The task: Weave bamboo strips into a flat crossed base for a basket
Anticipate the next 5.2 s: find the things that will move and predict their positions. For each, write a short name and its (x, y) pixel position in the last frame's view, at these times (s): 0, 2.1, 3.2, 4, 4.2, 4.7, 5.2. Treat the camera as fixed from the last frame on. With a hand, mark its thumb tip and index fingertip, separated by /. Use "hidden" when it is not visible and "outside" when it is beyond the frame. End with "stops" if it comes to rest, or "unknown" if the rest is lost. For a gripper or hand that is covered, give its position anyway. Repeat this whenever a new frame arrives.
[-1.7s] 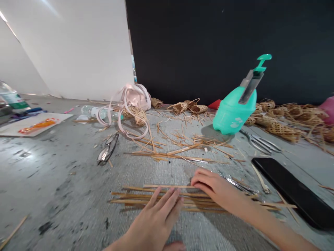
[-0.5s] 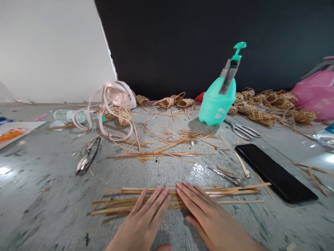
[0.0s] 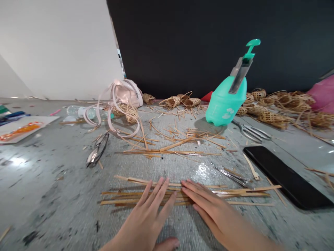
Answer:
bundle of bamboo strips: (181, 196) (189, 194) (187, 193) (181, 195) (180, 195) (181, 197) (177, 195)
left hand: (174, 241)/(179, 194) (118, 186)/(117, 189) (127, 178)/(136, 174) (152, 196)/(154, 200) (155, 199)/(156, 208) (154, 208)/(160, 204) (173, 206)/(173, 198)
right hand: (196, 208)/(180, 189) (261, 188)/(253, 187) (263, 181)/(248, 177) (201, 184)/(191, 184) (203, 184)/(190, 184) (200, 183)/(187, 184) (198, 188)/(185, 187)

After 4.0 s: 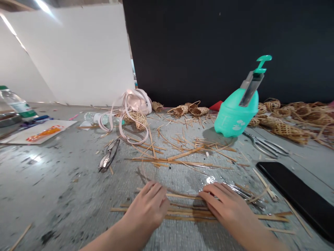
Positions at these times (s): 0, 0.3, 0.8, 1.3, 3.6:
bundle of bamboo strips: (190, 209) (190, 209) (191, 211) (190, 210) (176, 210)
left hand: (160, 206)/(162, 210) (163, 209)/(164, 219) (162, 220)/(168, 216) (182, 219)/(181, 211) (144, 153)/(153, 144)
right hand: (211, 199)/(200, 198) (213, 199)/(200, 198) (210, 198)/(196, 197) (208, 203)/(194, 200) (195, 180)/(187, 165)

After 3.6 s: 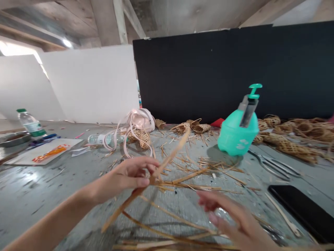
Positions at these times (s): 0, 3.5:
green pump spray bottle: (239, 131) outside
left hand: (154, 181)/(162, 170) (177, 210)/(182, 213)
right hand: (207, 210)/(197, 191) (215, 199)/(213, 186)

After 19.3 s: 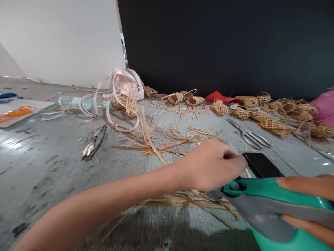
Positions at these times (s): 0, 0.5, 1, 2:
single long bamboo strip: (165, 164) (161, 158) (180, 168) (176, 176)
left hand: (244, 162)/(224, 169) (185, 170)/(194, 174) (176, 170)/(176, 174) (155, 166)/(166, 171)

